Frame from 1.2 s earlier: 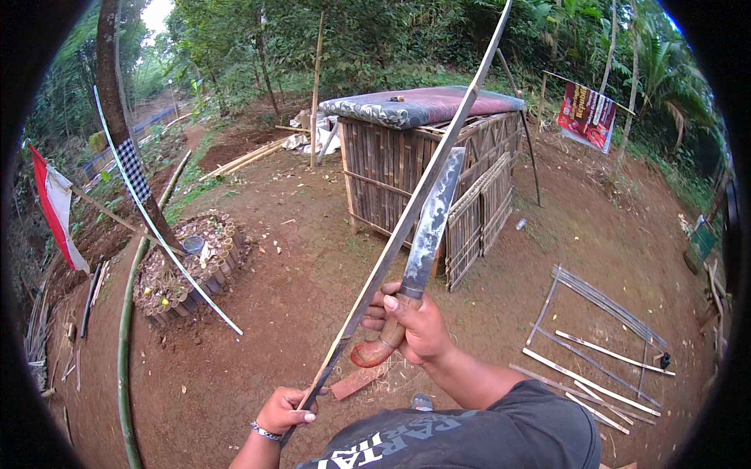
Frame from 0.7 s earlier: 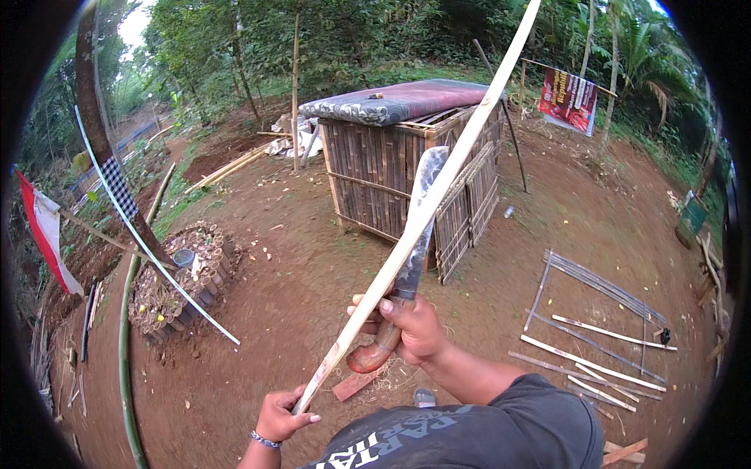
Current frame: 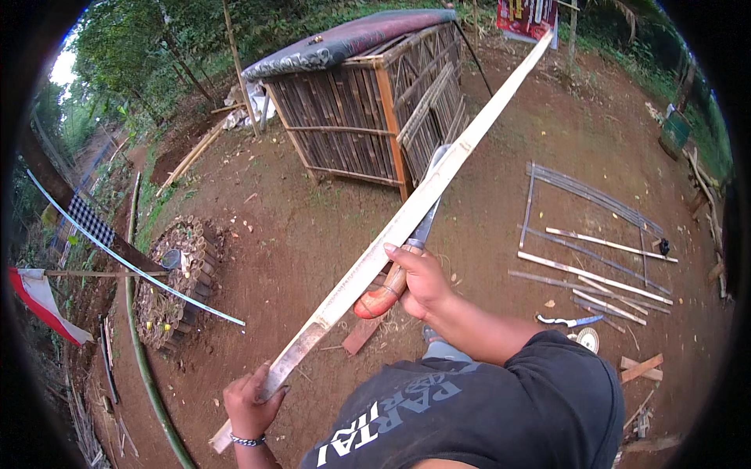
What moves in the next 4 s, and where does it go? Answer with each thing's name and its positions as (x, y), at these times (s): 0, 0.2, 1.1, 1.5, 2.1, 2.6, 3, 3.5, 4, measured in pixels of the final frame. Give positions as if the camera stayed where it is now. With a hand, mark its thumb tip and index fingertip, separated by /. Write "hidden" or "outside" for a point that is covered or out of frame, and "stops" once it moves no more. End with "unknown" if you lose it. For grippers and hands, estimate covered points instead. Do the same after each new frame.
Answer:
long pale bamboo strip: (405, 223) (389, 260) (374, 259) (417, 249) (476, 250) (479, 260) (460, 272) (419, 298) (366, 340)
machete with reddish wooden handle: (421, 231) (418, 251) (427, 298) (414, 266) (464, 260) (486, 261) (483, 254) (434, 285) (446, 286)
left hand: (284, 393)/(265, 365) (277, 396)/(260, 365) (193, 356)/(227, 292) (230, 339)/(287, 298) (365, 386)/(408, 319) (374, 451)/(400, 370) outside/(373, 423) unknown
right hand: (391, 247)/(382, 244) (389, 264)/(383, 263) (410, 315)/(408, 320) (435, 303)/(442, 293) (486, 294)/(489, 287) (499, 294)/(499, 287) (498, 285)/(500, 280) (476, 307)/(478, 297) (478, 311)/(476, 299)

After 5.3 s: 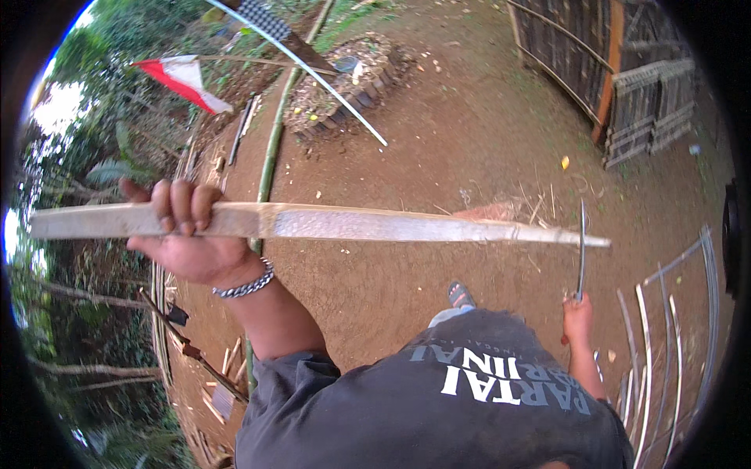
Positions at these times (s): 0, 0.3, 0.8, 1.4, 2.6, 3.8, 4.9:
long pale bamboo strip: (364, 225) (390, 235) (383, 260) (322, 305) (295, 363) (291, 354) (306, 332)
machete with reddish wooden handle: (581, 264) (578, 272) (574, 285) (488, 307) (294, 338) (299, 327) (381, 312)
left hand: (124, 245)/(124, 179) (132, 254)/(129, 197) (133, 274)/(136, 260) (180, 307)/(203, 305) (221, 364)/(234, 358) (219, 351)/(237, 352) (191, 338)/(192, 328)
right hand: (568, 301)/(576, 298) (562, 313)/(571, 310) (555, 326)/(564, 324) (453, 345)/(469, 343) (310, 387)/(317, 385) (327, 386)/(332, 381) (387, 363)/(395, 357)

